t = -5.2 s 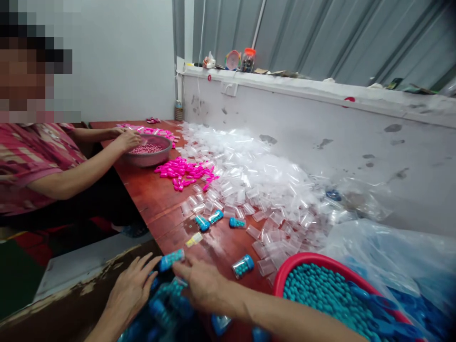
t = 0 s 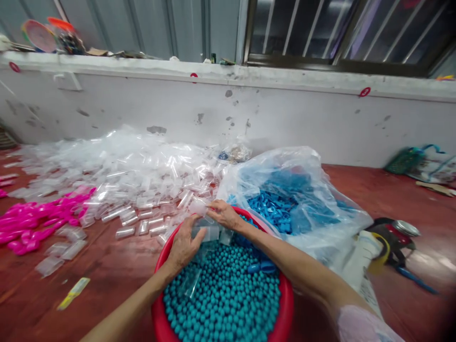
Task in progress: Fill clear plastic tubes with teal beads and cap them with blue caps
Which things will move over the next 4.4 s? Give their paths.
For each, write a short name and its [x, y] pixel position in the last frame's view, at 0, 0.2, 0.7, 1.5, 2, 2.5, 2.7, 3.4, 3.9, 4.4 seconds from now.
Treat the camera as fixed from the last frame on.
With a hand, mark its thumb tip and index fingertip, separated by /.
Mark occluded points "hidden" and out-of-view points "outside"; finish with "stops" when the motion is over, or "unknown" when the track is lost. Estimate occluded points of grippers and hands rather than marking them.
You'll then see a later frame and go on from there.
bunch of empty clear tubes: [207, 233] [207, 242] [211, 229] [207, 241] stops
clear plastic tube: hidden hidden hidden hidden [191, 313] [215, 289] [215, 294] [227, 290] [229, 285] [238, 278]
left hand: [203, 228]/[202, 216] [199, 237]/[203, 227] [208, 252]/[212, 241] [195, 278]/[198, 257] [195, 319]/[200, 281] [210, 303]/[220, 268] [211, 308]/[220, 279] [234, 301]/[234, 291] [234, 283]/[236, 281] [250, 265]/[246, 269]
right hand: [208, 213]/[203, 209] [205, 220]/[201, 217] [263, 267]/[257, 252] [234, 274]/[232, 276] [243, 265]/[241, 262] [228, 301]/[223, 298] [228, 303]/[224, 303] [251, 277]/[244, 270] [257, 264]/[244, 261] [261, 260]/[249, 264]

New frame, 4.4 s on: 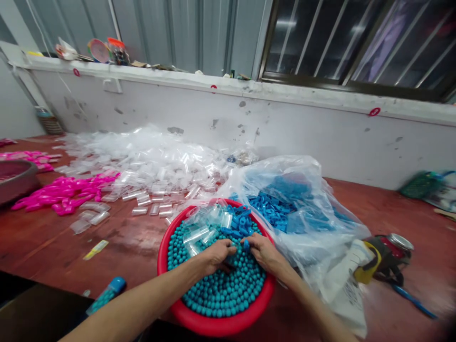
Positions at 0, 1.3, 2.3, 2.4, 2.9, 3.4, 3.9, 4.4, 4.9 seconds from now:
clear plastic tube: [229, 256] [214, 267] [216, 263] [216, 262] [215, 260] [213, 261] [214, 260] [213, 263] [170, 255]
blue cap: [246, 246] [225, 246] [219, 250] [219, 249] [217, 248] [215, 251] [215, 251] [215, 253] [178, 246]
left hand: [242, 247]/[237, 251] [218, 257]/[218, 254] [216, 256]/[218, 242] [216, 256]/[218, 242] [214, 253]/[215, 239] [212, 256]/[215, 245] [214, 259]/[216, 239] [215, 258]/[218, 255] [172, 252]/[177, 237]
right hand: [252, 247]/[241, 249] [228, 249]/[220, 245] [222, 251]/[214, 247] [222, 250]/[213, 248] [217, 249]/[210, 245] [216, 258]/[210, 261] [217, 261]/[213, 242] [207, 283]/[209, 251] [217, 264]/[211, 242]

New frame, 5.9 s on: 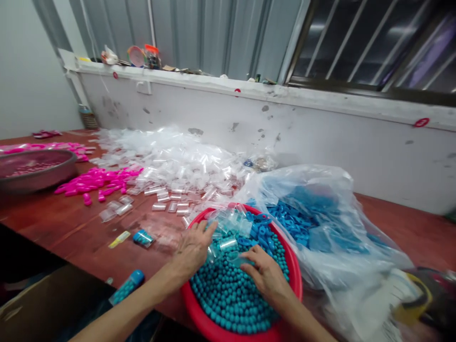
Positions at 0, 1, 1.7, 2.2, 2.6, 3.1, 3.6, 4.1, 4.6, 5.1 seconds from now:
clear plastic tube: [239, 261] [240, 261] [242, 256] [238, 255] [237, 264] [237, 263] [237, 271] [236, 265] [236, 267] [230, 270]
blue cap: hidden hidden [254, 243] [257, 237] [243, 250] [240, 250] [239, 258] [237, 253] [237, 255] [227, 257]
left hand: [207, 237]/[216, 225] [253, 252]/[251, 255] [254, 250]/[253, 252] [251, 251]/[247, 250] [250, 257]/[248, 249] [245, 256]/[242, 246] [246, 261]/[244, 253] [244, 263]/[245, 243] [240, 265]/[243, 244] [233, 260]/[237, 254]
right hand: [245, 262]/[239, 259] [266, 247]/[254, 242] [262, 252]/[257, 235] [265, 250]/[255, 234] [253, 255]/[243, 251] [250, 256]/[238, 256] [253, 257]/[250, 241] [232, 291]/[240, 240] [233, 288]/[238, 244] [224, 297]/[230, 245]

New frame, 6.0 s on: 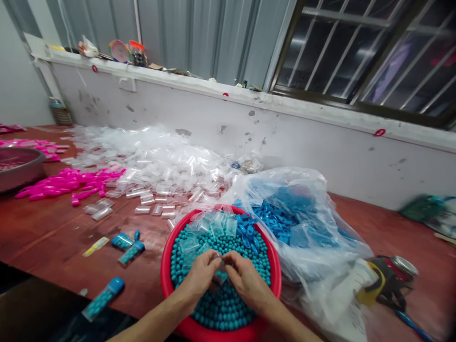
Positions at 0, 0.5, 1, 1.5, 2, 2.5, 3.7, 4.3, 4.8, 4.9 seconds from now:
clear plastic tube: [219, 273] [231, 261] [230, 263] [224, 264] [227, 262] [222, 266] [217, 262] [221, 264] stops
left hand: [221, 258]/[224, 261] [229, 272]/[235, 263] [231, 270]/[236, 258] [224, 272]/[228, 261] [235, 262]/[235, 257] [232, 259]/[232, 259] [227, 252]/[225, 252] [228, 259]/[228, 244] stops
right hand: [228, 265]/[220, 264] [241, 267]/[233, 258] [243, 261]/[236, 257] [246, 263]/[240, 258] [242, 261]/[235, 255] [234, 266]/[229, 263] [235, 254]/[229, 244] [231, 254]/[226, 252] [233, 254]/[229, 254] [232, 254]/[227, 256]

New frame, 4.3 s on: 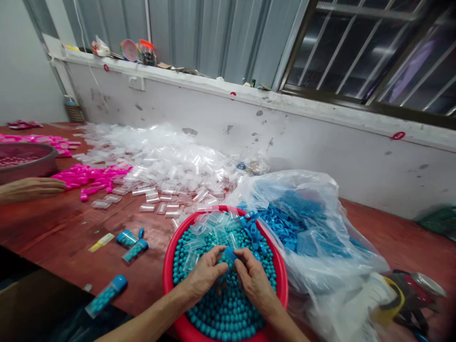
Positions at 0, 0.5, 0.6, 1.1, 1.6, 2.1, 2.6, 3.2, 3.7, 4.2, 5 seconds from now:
clear plastic tube: [224, 269] [226, 269] [225, 270] [224, 274] [222, 272] [222, 266] [220, 273] [134, 261] [138, 264] stops
blue cap: [229, 255] [230, 256] [228, 256] [227, 261] [225, 259] [224, 254] [220, 263] [146, 254] stops
clear plastic tube: hidden hidden hidden hidden hidden hidden [193, 262] [195, 247] [214, 271] [228, 270] [225, 274]
left hand: [233, 264]/[232, 249] [232, 265]/[231, 246] [232, 266]/[231, 247] [230, 266]/[230, 253] [230, 262]/[230, 256] [230, 260]/[231, 244] [231, 266]/[235, 258] [147, 243]/[150, 231] [210, 282]/[215, 277] [237, 274]/[232, 272] [233, 268]/[228, 271]
right hand: [236, 260]/[231, 257] [237, 259]/[233, 259] [237, 260]/[232, 261] [236, 264]/[228, 264] [242, 264]/[236, 250] [215, 299]/[225, 243] [210, 301]/[219, 248] [194, 272]/[189, 258] [233, 281]/[226, 263] [236, 262]/[235, 260] [233, 277]/[227, 262]

